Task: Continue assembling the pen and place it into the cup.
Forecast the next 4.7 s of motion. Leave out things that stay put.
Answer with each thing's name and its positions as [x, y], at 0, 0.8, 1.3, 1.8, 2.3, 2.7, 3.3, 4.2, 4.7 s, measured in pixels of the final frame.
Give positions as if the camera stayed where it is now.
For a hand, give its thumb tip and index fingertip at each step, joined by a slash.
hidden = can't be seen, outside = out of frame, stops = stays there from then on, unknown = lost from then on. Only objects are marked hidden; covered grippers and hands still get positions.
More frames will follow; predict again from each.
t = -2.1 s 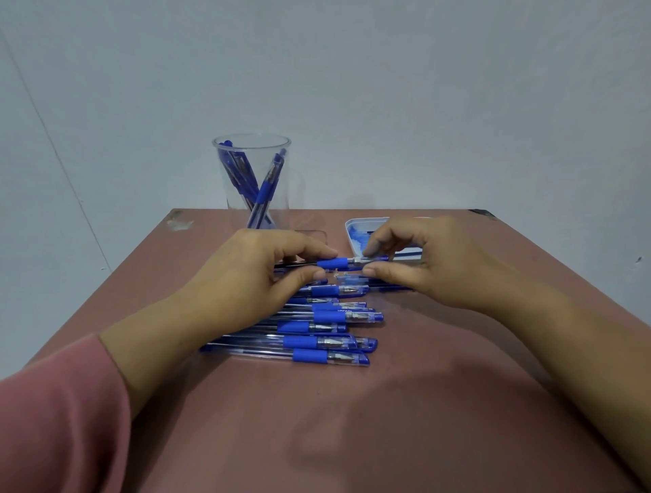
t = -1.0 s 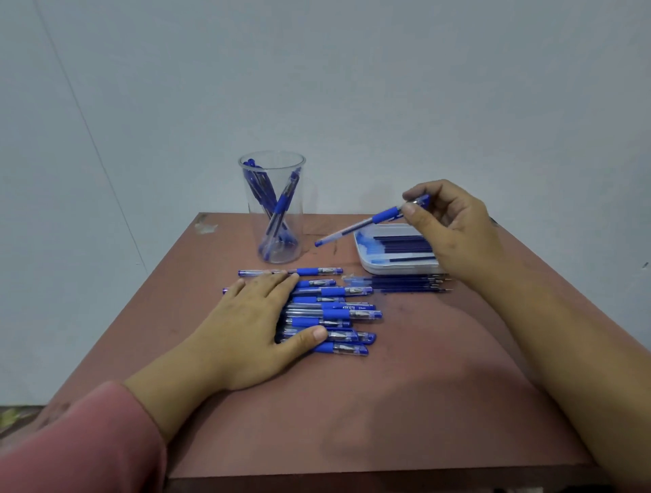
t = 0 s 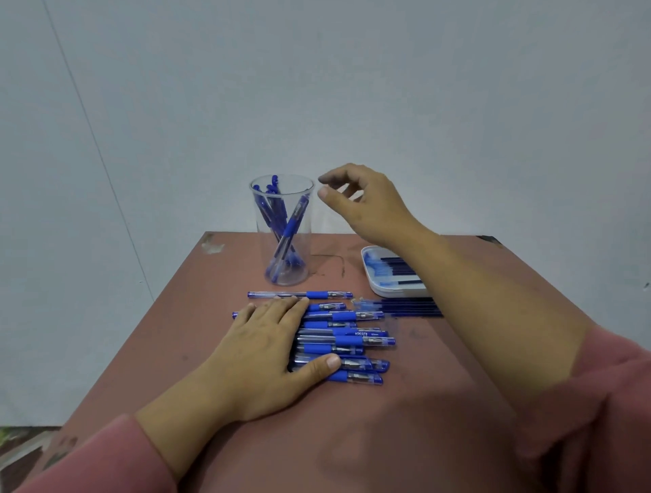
blue gel pen: [300, 295] [304, 287] [348, 289] [342, 298] [329, 290] [340, 303] stops
clear pen cap with blue clip: [341, 295] [344, 280] [389, 286] [381, 294] [407, 298] [399, 330] stops
silver pen tip cone: hidden hidden hidden hidden [361, 281] [375, 300] [375, 295] [380, 297] [380, 293]
left hand: [333, 358]/[313, 286] [337, 354]/[313, 288] [381, 297]/[379, 276] [364, 297]/[371, 287] [341, 296]/[360, 277] [360, 309]/[371, 285] [359, 304]/[370, 284] stops
right hand: [320, 189]/[319, 181] [340, 279]/[343, 281] [387, 282]/[377, 280] [374, 296]/[373, 290] [405, 304]/[402, 294] [400, 330]/[396, 321] [374, 295]/[374, 294] [370, 308]/[374, 290] [377, 298]/[376, 289]

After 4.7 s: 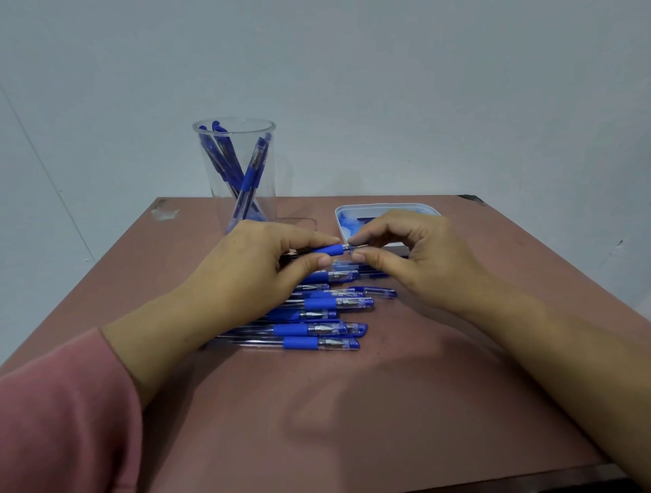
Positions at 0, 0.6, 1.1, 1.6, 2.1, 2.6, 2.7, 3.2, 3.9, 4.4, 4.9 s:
blue gel pen: [307, 252] [295, 245] [294, 247] [301, 251] [299, 251] [292, 246] [290, 242] [292, 242] [291, 242] [288, 239] [289, 237]
silver pen tip cone: [355, 247] [375, 235] [375, 279] stops
blue ink refill: hidden hidden hidden [351, 249] [356, 248] [390, 235] [398, 235] [386, 260] [387, 260] [387, 260] hidden
blue ink refill: hidden hidden hidden hidden hidden hidden hidden hidden [386, 241] [393, 219] [391, 238]
left hand: [332, 257]/[346, 237] [319, 251]/[330, 227] [314, 253]/[327, 230] [326, 259]/[342, 237] [325, 261]/[338, 236] [313, 253]/[326, 229] [311, 250]/[324, 226] [313, 250]/[326, 226] [313, 251]/[326, 224] [311, 247]/[321, 223] [312, 245]/[321, 221]
right hand: [351, 253]/[350, 241] [370, 241]/[366, 234] [377, 276]/[362, 272] [349, 253]/[339, 232] [364, 249]/[345, 240] [397, 233]/[381, 229] [406, 233]/[391, 230] [390, 265]/[376, 254] [392, 238]/[389, 239] [388, 224]/[386, 221] [388, 244]/[381, 240]

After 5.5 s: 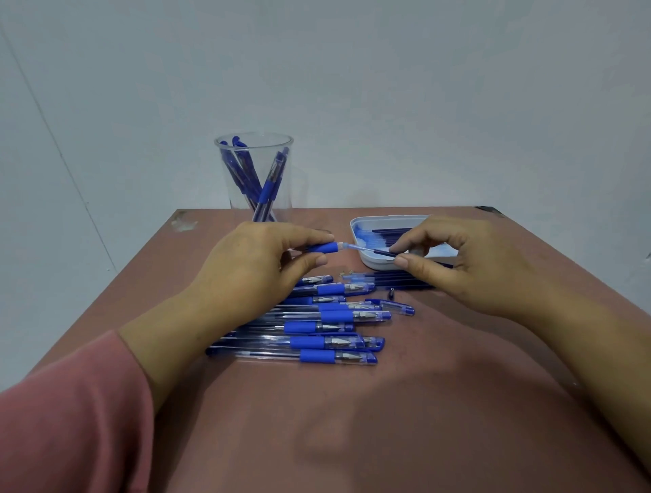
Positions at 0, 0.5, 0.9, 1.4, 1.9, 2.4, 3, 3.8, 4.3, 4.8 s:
blue gel pen: [303, 248] [313, 260] [314, 259] [316, 263] [316, 261] [315, 261] [324, 265] [324, 263] [329, 259] [323, 258]
silver pen tip cone: [391, 294] [391, 294] [391, 294] [391, 294] [391, 294] [387, 257] [372, 263] [373, 260] stops
blue ink refill: [397, 255] [399, 257] [373, 255] [368, 260] [363, 259] [365, 258] hidden hidden hidden hidden
left hand: [328, 257]/[337, 232] [336, 270]/[351, 245] [345, 269]/[356, 240] [346, 270]/[358, 245] [342, 270]/[355, 244] [348, 269]/[358, 241] [351, 270]/[363, 246] [354, 270]/[362, 242] [349, 261]/[359, 239] [342, 255]/[354, 239]
right hand: [400, 259]/[393, 255] [388, 270]/[387, 249] [384, 270]/[379, 244] [384, 260]/[378, 257] [390, 292]/[373, 288] [385, 263]/[383, 253] [373, 268]/[364, 248] [372, 264]/[369, 254] [374, 252]/[373, 258] [366, 260]/[363, 239]

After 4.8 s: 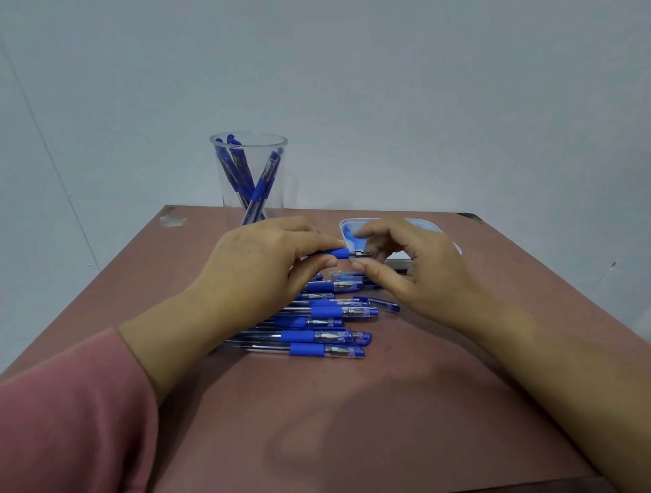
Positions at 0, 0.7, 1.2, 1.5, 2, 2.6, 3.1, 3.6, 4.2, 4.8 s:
blue gel pen: [314, 255] [307, 245] [301, 249] [308, 254] [316, 256] [320, 256] [374, 228] [367, 60] [251, 175] [251, 175]
clear pen cap with blue clip: [384, 304] [385, 303] [386, 259] [375, 254] [363, 255] [369, 256] [419, 220] [413, 58] hidden hidden
silver pen tip cone: [360, 254] [346, 244] [346, 250] [353, 255] hidden hidden hidden hidden hidden hidden
left hand: [334, 252]/[345, 238] [324, 238]/[328, 231] [321, 251]/[324, 237] [330, 256]/[335, 241] [337, 260]/[340, 244] [340, 262]/[342, 246] [331, 313]/[300, 259] [330, 325]/[300, 265] stops
right hand: [356, 258]/[353, 238] [383, 296]/[384, 288] [396, 261]/[390, 255] [379, 257]/[372, 247] [369, 260]/[363, 244] [360, 259]/[349, 244] [396, 226]/[395, 219] [387, 68]/[388, 60] [287, 119]/[285, 119] [346, 288]/[335, 274]

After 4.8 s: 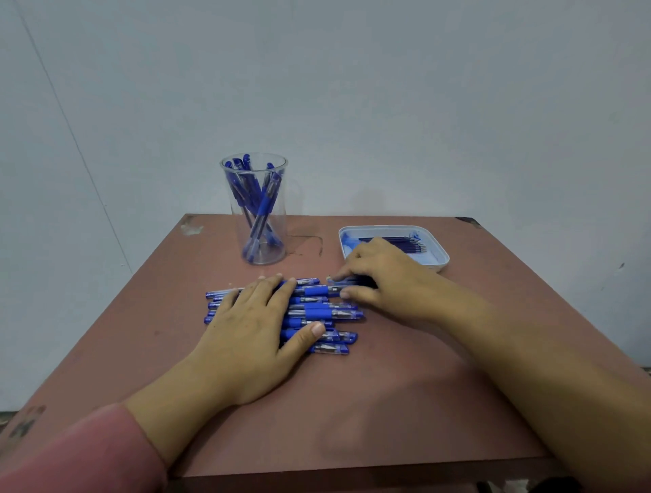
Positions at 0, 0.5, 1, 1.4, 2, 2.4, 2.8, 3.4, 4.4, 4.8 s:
blue gel pen: [302, 291] [307, 268] [311, 263] [304, 266] [300, 269] [302, 267] [303, 270] [289, 268] [299, 276] [299, 275]
clear pen cap with blue clip: [343, 291] [349, 268] [349, 258] [340, 263] [340, 267] [338, 267] [341, 270] [344, 270] [357, 302] [357, 302]
silver pen tip cone: hidden hidden hidden hidden hidden hidden hidden [321, 266] [339, 274] [338, 274]
left hand: [316, 324]/[298, 272] [322, 290]/[311, 250] [332, 266]/[336, 250] [327, 267]/[332, 254] [330, 268]/[345, 265] [333, 271]/[333, 256] [330, 271]/[332, 265] [317, 272]/[327, 259] [319, 277]/[333, 268] [319, 277]/[331, 264]
right hand: [338, 292]/[330, 279] [342, 268]/[337, 264] [350, 260]/[347, 250] [345, 260]/[339, 255] [352, 261]/[359, 260] [345, 266]/[340, 260] [343, 266]/[341, 265] [356, 265]/[356, 264] [334, 275]/[333, 280] [335, 277]/[334, 275]

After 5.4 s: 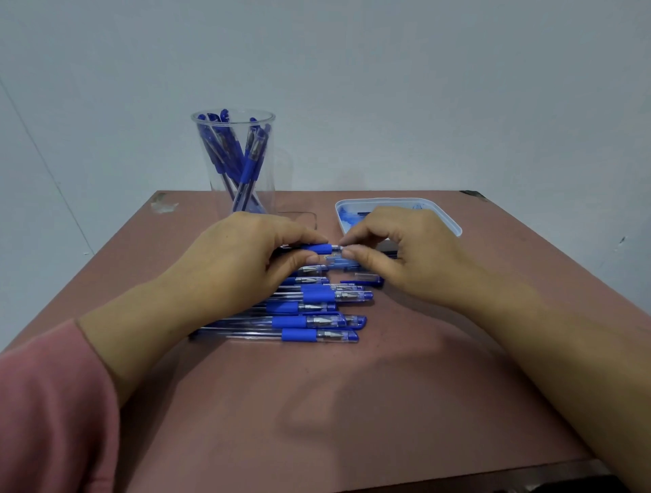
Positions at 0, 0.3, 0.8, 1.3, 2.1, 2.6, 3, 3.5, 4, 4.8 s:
blue gel pen: [296, 249] [297, 250] [292, 247] [289, 245] [292, 247] [290, 247] [286, 246] [281, 244] [281, 244] [279, 237]
silver pen tip cone: [342, 248] [342, 249] [356, 246] [368, 273] [343, 275] stops
blue ink refill: hidden hidden [340, 245] [335, 243] [346, 244] [364, 243] [380, 239] [381, 255] stops
left hand: [324, 250]/[334, 239] [323, 251]/[337, 240] [313, 250]/[326, 238] [308, 249]/[321, 234] [317, 251]/[328, 235] [317, 251]/[326, 235] [309, 250]/[322, 235] [301, 246]/[313, 233] [302, 249]/[314, 233] [299, 241]/[309, 221]
right hand: [345, 245]/[340, 242] [342, 245]/[335, 241] [352, 248]/[348, 248] [374, 264]/[357, 270] [357, 247]/[354, 244] [382, 243]/[369, 238] [381, 240]/[366, 233] [380, 257]/[368, 253] [396, 230]/[387, 219] [390, 225]/[381, 220]

